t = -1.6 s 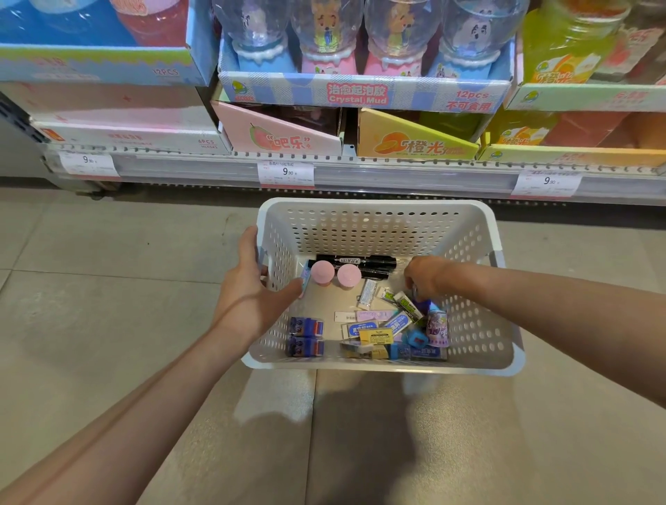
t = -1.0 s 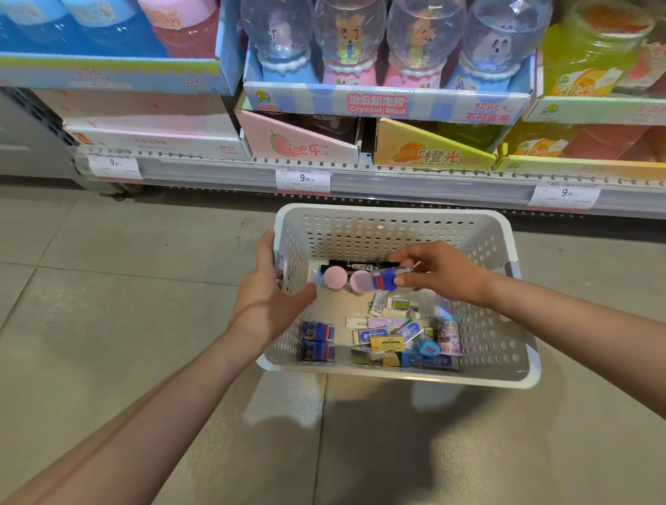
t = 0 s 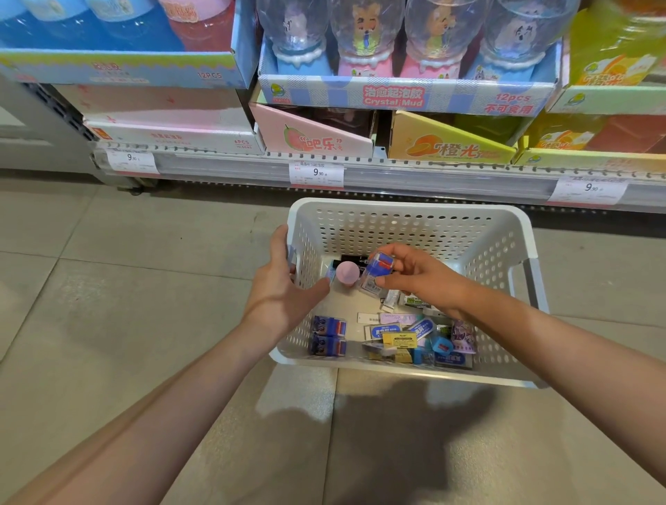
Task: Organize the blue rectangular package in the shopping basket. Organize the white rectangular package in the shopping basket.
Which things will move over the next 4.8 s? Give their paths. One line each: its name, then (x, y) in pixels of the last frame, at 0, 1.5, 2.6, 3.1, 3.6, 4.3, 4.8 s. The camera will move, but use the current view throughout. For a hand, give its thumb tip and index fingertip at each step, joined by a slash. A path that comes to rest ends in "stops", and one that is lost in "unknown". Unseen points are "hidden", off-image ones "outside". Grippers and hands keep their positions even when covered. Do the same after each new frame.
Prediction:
blue rectangular package with red stripe: (378, 270) (342, 305) (330, 308) stops
right hand: (376, 283)/(368, 264) (340, 312)/(350, 301) (345, 314)/(340, 299) (355, 324)/(344, 297) (418, 351)/(375, 336) (374, 338)/(378, 344) (384, 308)/(377, 306)

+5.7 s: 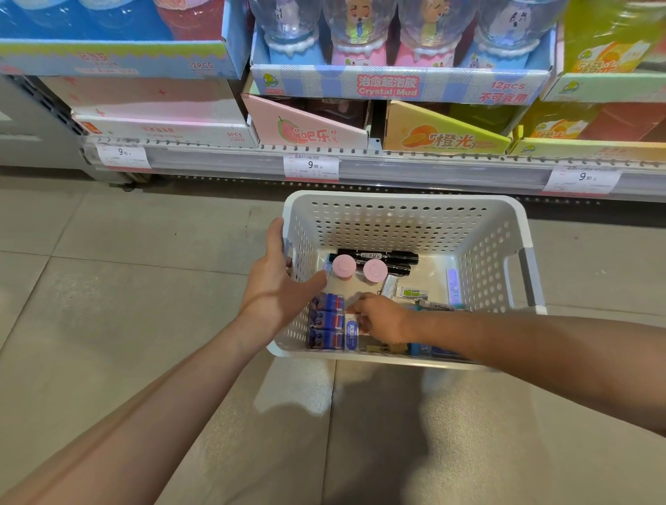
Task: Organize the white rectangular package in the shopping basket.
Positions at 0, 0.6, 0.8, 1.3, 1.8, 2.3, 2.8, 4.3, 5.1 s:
white eraser package with blue label: (380, 328) (380, 328) (380, 328) (372, 320) (370, 308) (368, 331) (388, 318) (367, 333) (369, 335)
yellow-orange flat eraser package: (392, 337) (392, 337) (392, 337) (392, 337) (392, 337) (412, 333) (431, 329) hidden (398, 311)
right hand: (361, 322)/(345, 312) (386, 318)/(376, 315) (386, 322)/(378, 318) (374, 325)/(374, 317) (367, 309)/(364, 304) (369, 330)/(369, 325) (386, 318)/(386, 311) (379, 322)/(368, 312) (405, 310)/(398, 302)

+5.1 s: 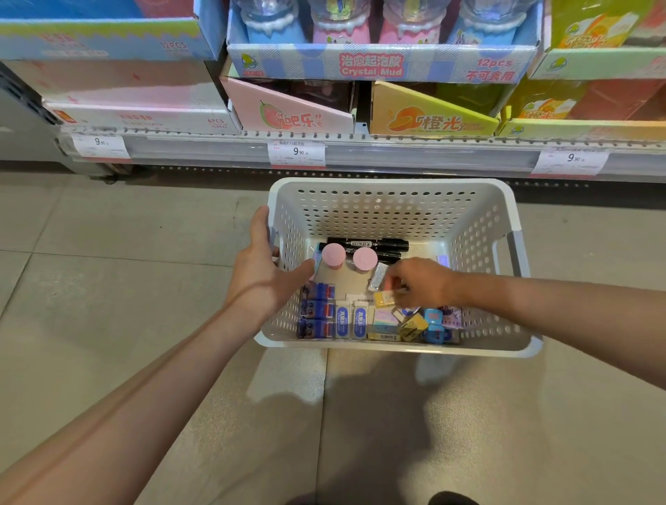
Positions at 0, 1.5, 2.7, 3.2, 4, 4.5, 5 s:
white eraser package with blue label: (407, 311) (397, 296) (361, 316) (345, 321) stops
yellow-orange flat eraser package: (388, 298) hidden (415, 264) stops
right hand: (395, 297)/(388, 289) (397, 301)/(394, 293) (362, 305)/(360, 299) (351, 311)/(341, 295) (370, 309)/(357, 304) (352, 319)/(347, 297) (357, 311)/(342, 288)

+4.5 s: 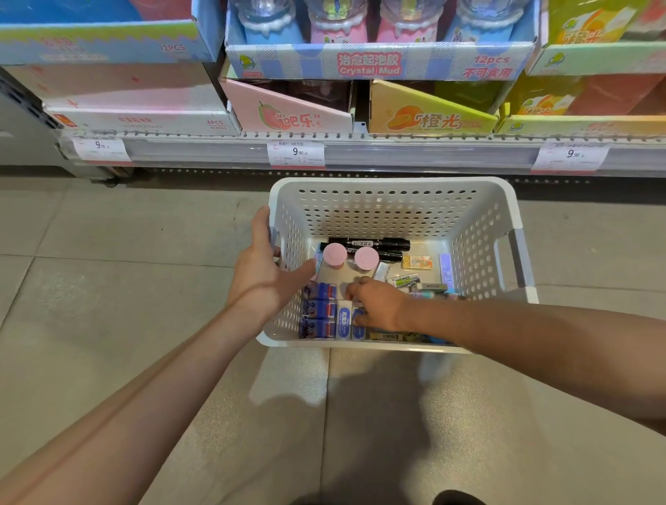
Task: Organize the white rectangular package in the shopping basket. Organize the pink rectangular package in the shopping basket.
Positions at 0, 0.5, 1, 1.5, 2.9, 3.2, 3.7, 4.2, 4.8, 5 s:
white eraser package with blue label: hidden hidden hidden hidden hidden (400, 319) (366, 312) stops
yellow block eraser: (415, 327) (415, 327) (415, 327) (410, 325) (434, 265) stops
right hand: (354, 318)/(348, 296) (359, 310)/(344, 287) (410, 303)/(408, 297) (416, 321)/(417, 312) (432, 327)/(430, 322) (402, 320)/(393, 313) (366, 305)/(361, 292) (368, 310)/(357, 307) (369, 316)/(353, 294) (369, 314)/(352, 292)

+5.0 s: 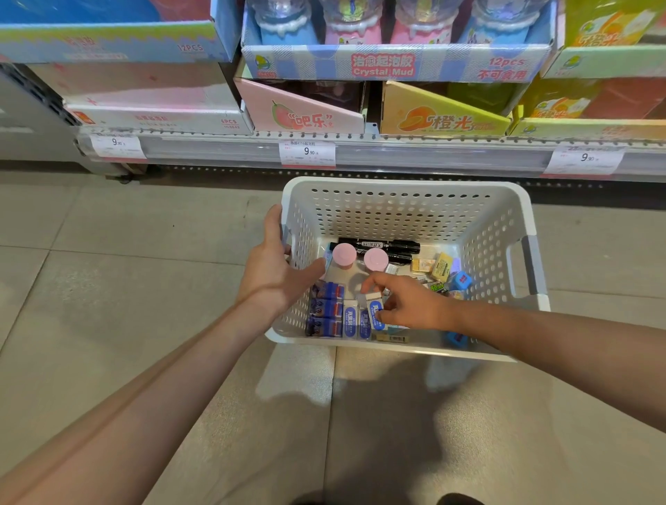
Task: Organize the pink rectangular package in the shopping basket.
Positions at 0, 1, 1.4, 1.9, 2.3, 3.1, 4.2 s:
white eraser package with blue label: (377, 313) (368, 320) stops
right hand: (376, 314)/(359, 292) (371, 318)/(370, 300) (386, 307)/(370, 297) (394, 336)/(382, 332) (389, 337)/(386, 337) (408, 316)/(402, 304) (413, 284)/(401, 282)

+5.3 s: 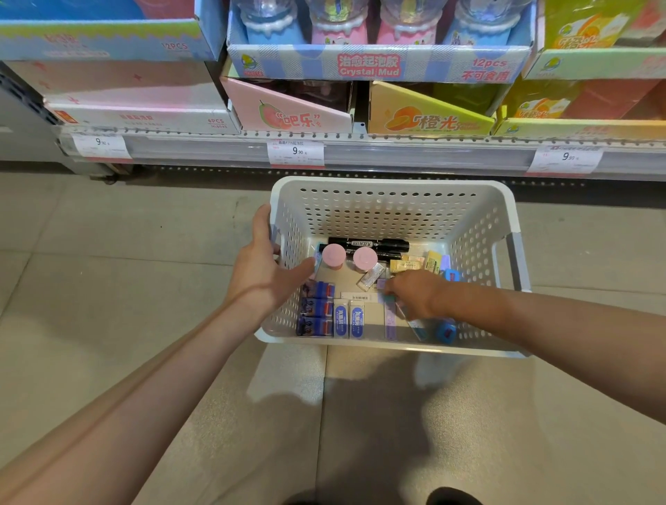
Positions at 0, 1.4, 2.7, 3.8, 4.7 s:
pink and teal rectangular package: (390, 318) (378, 325) (383, 317) (380, 319) (370, 316)
pink and teal rectangular package: (413, 324) (390, 323) (390, 323) (390, 322) (380, 319)
right hand: (400, 307)/(388, 294) (373, 301)/(373, 291) (402, 300)/(409, 298) (409, 299)/(400, 292) (387, 305)/(379, 294)

